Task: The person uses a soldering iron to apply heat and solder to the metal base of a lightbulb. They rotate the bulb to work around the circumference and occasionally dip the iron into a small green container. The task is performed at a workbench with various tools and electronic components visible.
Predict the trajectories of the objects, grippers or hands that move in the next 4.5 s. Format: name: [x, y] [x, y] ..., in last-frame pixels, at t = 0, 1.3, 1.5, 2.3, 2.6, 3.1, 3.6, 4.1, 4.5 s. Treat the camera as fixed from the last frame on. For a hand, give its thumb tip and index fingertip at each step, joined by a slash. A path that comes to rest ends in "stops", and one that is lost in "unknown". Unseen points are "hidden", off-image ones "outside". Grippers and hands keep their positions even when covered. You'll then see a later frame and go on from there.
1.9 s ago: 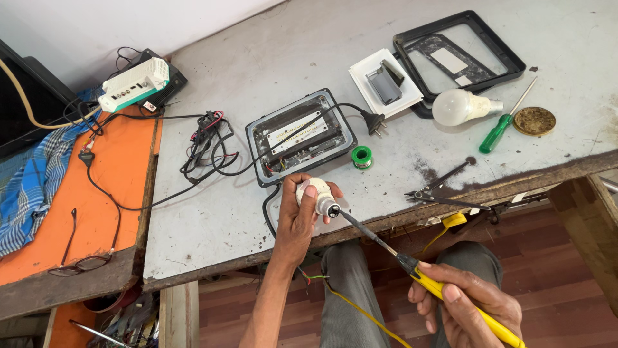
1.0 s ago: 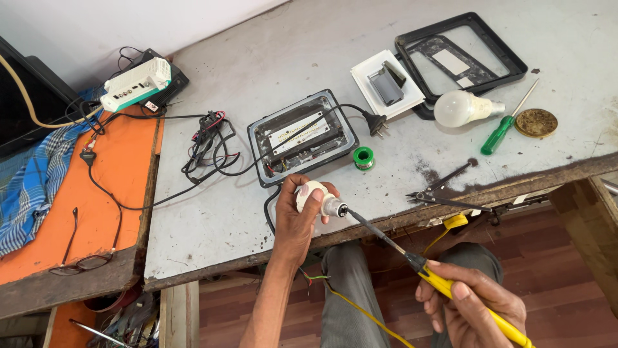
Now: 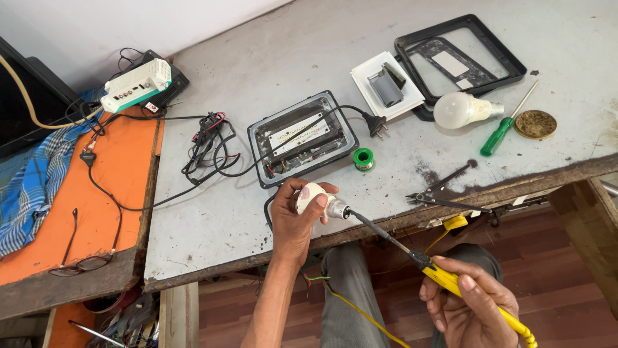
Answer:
left hand: [324, 195]/[316, 191] [323, 196]/[307, 188] [324, 195]/[308, 187] [327, 202]/[325, 185] stops
right hand: [470, 280]/[442, 261] [473, 282]/[443, 264] [472, 283]/[444, 264] [461, 290]/[438, 276] [466, 283]/[438, 267] [466, 284]/[442, 270] [470, 283]/[443, 266] [470, 284]/[442, 264] [474, 280]/[446, 262]

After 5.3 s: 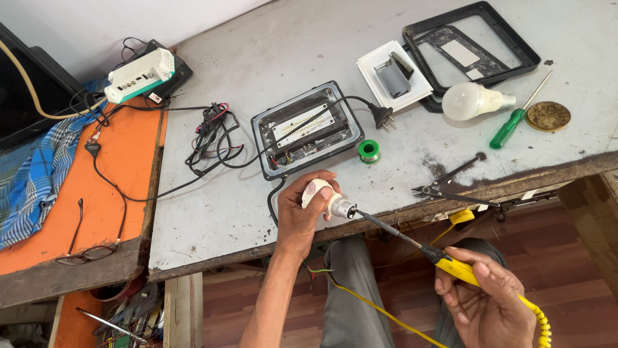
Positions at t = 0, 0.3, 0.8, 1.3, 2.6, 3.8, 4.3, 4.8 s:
yellow soldering iron: [445, 262] [445, 262] [441, 266] [427, 275] [428, 278] [424, 276] [428, 272] [428, 270]
right hand: [484, 265]/[452, 252] [484, 265]/[452, 252] [480, 276]/[453, 257] [452, 291]/[436, 270] [460, 290]/[440, 273] [453, 290]/[433, 270] [462, 281]/[436, 262] [462, 280]/[435, 262]

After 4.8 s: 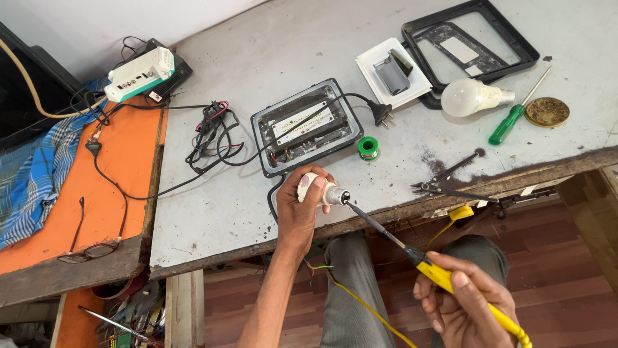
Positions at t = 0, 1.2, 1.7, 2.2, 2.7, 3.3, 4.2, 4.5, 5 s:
yellow soldering iron: [428, 267] [407, 283] [406, 288] [401, 289] [398, 287] [402, 289] [398, 291] [398, 291] [400, 284]
right hand: [462, 277]/[435, 259] [409, 300]/[404, 280] [409, 300]/[405, 283] [407, 304]/[401, 284] [396, 303]/[394, 284] [405, 302]/[400, 283] [403, 305]/[396, 285] [405, 303]/[396, 283] [404, 301]/[399, 279]

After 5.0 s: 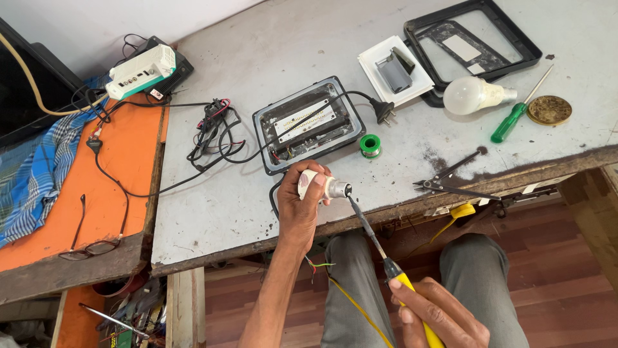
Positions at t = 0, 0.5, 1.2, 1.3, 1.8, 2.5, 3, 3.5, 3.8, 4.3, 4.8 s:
yellow soldering iron: [401, 281] [417, 280] [405, 287] [406, 287] [425, 270] [415, 272] [402, 260] [400, 276] [398, 276] [408, 269] [402, 270]
left hand: [321, 177]/[323, 172] [318, 184]/[316, 176] [317, 186]/[316, 177] [317, 186]/[316, 176] [318, 185]/[317, 175] [319, 181]/[318, 174] [310, 176]/[312, 170] [306, 175]/[312, 170] [307, 176]/[313, 171] [315, 182]/[313, 173] [319, 181]/[316, 175]
right hand: [405, 298]/[400, 276] [429, 293]/[423, 274] [414, 305]/[408, 285] [418, 304]/[410, 282] [463, 282]/[435, 263] [436, 288]/[423, 268] [416, 280]/[404, 262] [414, 293]/[405, 272] [411, 291]/[402, 270] [427, 287]/[412, 265] [412, 290]/[400, 266]

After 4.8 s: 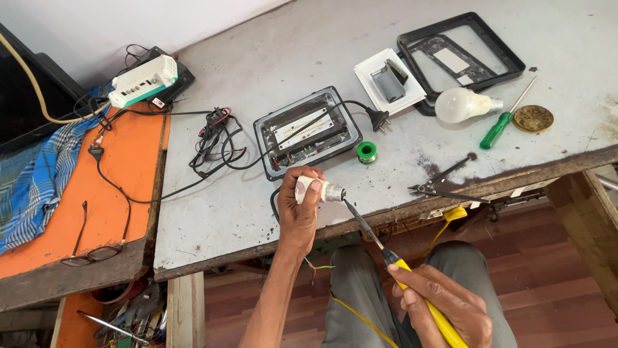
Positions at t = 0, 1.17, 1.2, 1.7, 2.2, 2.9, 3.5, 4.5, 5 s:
yellow soldering iron: [400, 268] [398, 276] [398, 277] [393, 274] [402, 268] [390, 282] [380, 280] [398, 272] [414, 261]
right hand: [410, 286]/[397, 264] [407, 295]/[400, 273] [407, 295]/[400, 273] [399, 297]/[392, 272] [408, 292]/[399, 269] [396, 301]/[391, 276] [381, 307]/[368, 280] [410, 290]/[402, 270] [439, 280]/[422, 259]

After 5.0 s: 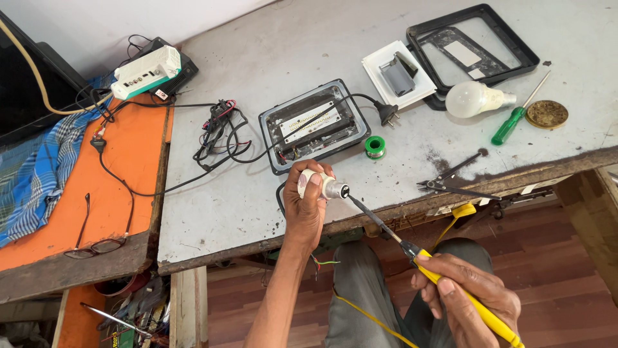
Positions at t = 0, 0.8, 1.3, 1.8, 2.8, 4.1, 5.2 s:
white bulb housing without dome: [322, 186] [324, 186] [327, 186] [343, 186] [360, 187] [409, 242] [406, 251]
yellow soldering iron: [422, 259] [436, 248] [441, 243] [458, 219] [441, 242] [451, 212] [455, 231]
left hand: [317, 178]/[319, 171] [323, 178]/[325, 172] [327, 177]/[331, 171] [369, 190]/[340, 177] [342, 175]/[350, 171] [381, 247]/[385, 230] [408, 260]/[394, 248]
right hand: [448, 279]/[430, 257] [469, 262]/[442, 245] [474, 255]/[448, 240] [473, 241]/[461, 220] [442, 259]/[432, 246] [443, 241]/[462, 215] [409, 279]/[448, 249]

